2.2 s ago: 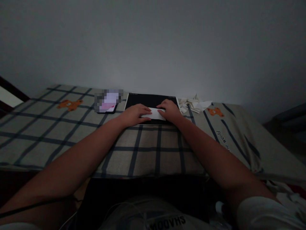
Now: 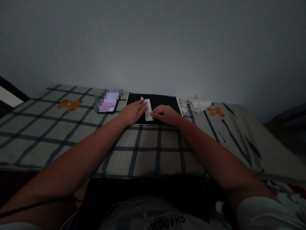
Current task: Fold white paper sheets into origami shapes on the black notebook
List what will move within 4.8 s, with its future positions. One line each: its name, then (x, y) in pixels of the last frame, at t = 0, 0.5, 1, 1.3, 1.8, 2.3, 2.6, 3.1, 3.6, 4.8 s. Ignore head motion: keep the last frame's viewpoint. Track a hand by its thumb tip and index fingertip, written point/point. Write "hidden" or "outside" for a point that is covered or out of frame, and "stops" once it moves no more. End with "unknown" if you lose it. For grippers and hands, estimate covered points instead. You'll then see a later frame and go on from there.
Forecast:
left hand: (147, 107)/(147, 103) (149, 115)/(150, 107) (149, 116)/(151, 108) (150, 116)/(151, 108) (150, 116)/(151, 108) (150, 117)/(151, 108) (150, 117)/(151, 108) (150, 117)/(151, 108) (150, 114)/(150, 112) (149, 119)/(150, 113)
right hand: (151, 115)/(152, 121) (154, 114)/(154, 120) (155, 113)/(151, 112) stops

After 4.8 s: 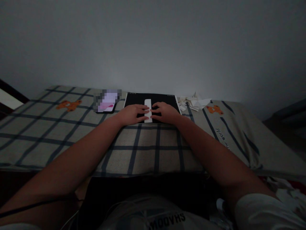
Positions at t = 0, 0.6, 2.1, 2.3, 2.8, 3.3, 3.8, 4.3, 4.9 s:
left hand: (148, 119)/(149, 112) (147, 119)/(150, 114) (147, 107)/(148, 104) (148, 107)/(148, 105) (147, 114)/(149, 106) (148, 122)/(149, 106) (148, 122)/(149, 106) (147, 111)/(149, 106) (147, 109)/(148, 108)
right hand: (152, 117)/(150, 113) (151, 115)/(148, 110) (151, 115)/(149, 106) (152, 115)/(149, 106) (151, 115)/(148, 106) (151, 116)/(147, 111) stops

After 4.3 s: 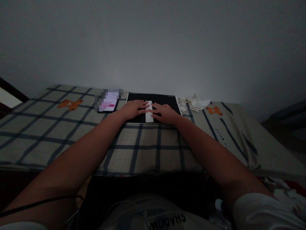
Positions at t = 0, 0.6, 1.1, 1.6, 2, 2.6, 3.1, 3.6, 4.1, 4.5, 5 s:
left hand: (147, 111)/(149, 106) (148, 109)/(149, 108) (148, 109)/(148, 107) (146, 106)/(147, 107) (147, 113)/(147, 106) (148, 122)/(148, 105) (148, 122)/(146, 114) (146, 114)/(149, 111) (147, 114)/(147, 113) (147, 113)/(149, 106) (147, 112)/(147, 110)

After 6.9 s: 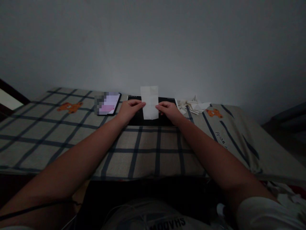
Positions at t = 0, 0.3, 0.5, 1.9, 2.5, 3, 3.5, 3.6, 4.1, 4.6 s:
white folded paper sheet: (150, 103) (151, 103) (152, 101) (149, 101) (150, 100) (151, 99) (150, 99) (148, 98) (152, 109) (149, 110)
left hand: (147, 103)/(145, 105) (148, 104)/(146, 106) (147, 103)/(146, 105) (150, 109)/(147, 105) (150, 110)/(146, 104) (149, 108)/(145, 101) (148, 107)/(144, 100) (147, 106)/(143, 100) (148, 108)/(146, 109) (146, 105)/(146, 107)
right hand: (154, 106)/(156, 109) (156, 101)/(156, 105) (156, 102)/(156, 104) (153, 106)/(156, 100) (150, 111)/(152, 112) (150, 109)/(153, 113) (150, 110)/(152, 113) (149, 109)/(152, 111) (153, 106)/(152, 103) (155, 108)/(153, 106)

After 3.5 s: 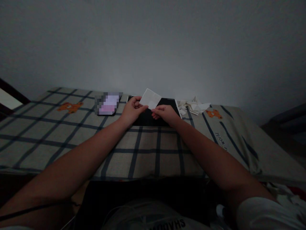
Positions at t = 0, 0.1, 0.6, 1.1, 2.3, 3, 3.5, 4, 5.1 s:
white folded paper sheet: (150, 99) (149, 98) (152, 109) (150, 111) (148, 111) (147, 112) (147, 113) (150, 114) (150, 114)
left hand: (148, 108)/(144, 100) (147, 107)/(143, 100) (148, 109)/(146, 110) (147, 105)/(146, 107) (145, 110)/(148, 107) (147, 107)/(148, 105) (146, 107)/(148, 105) (149, 110)/(150, 105) (149, 109)/(149, 108)
right hand: (150, 111)/(152, 113) (150, 109)/(152, 112) (154, 106)/(152, 103) (155, 109)/(153, 106) (156, 112)/(150, 107) (152, 113)/(148, 112) (151, 111)/(150, 112) (155, 107)/(153, 107) (155, 107)/(152, 107)

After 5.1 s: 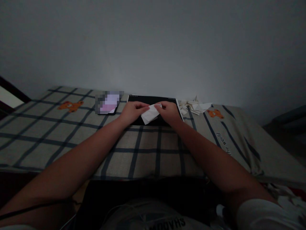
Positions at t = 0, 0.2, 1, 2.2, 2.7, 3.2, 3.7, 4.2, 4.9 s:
white folded paper sheet: (151, 114) (151, 114) (152, 115) (154, 115) (157, 116) (158, 113) (155, 113) (155, 112) (156, 110)
left hand: (150, 108)/(150, 107) (150, 109)/(150, 108) (150, 111)/(151, 109) (149, 111)/(151, 112) (150, 113)/(154, 113) (153, 121)/(155, 116) (151, 122)/(153, 115) (151, 123)/(153, 115) (154, 129)/(156, 117)
right hand: (156, 106)/(153, 107) (156, 106)/(154, 107) (156, 106)/(153, 108) (158, 111)/(152, 105) (160, 110)/(154, 104) (160, 107)/(156, 103) (157, 114)/(157, 112) (158, 115)/(158, 110) (160, 110)/(159, 108)

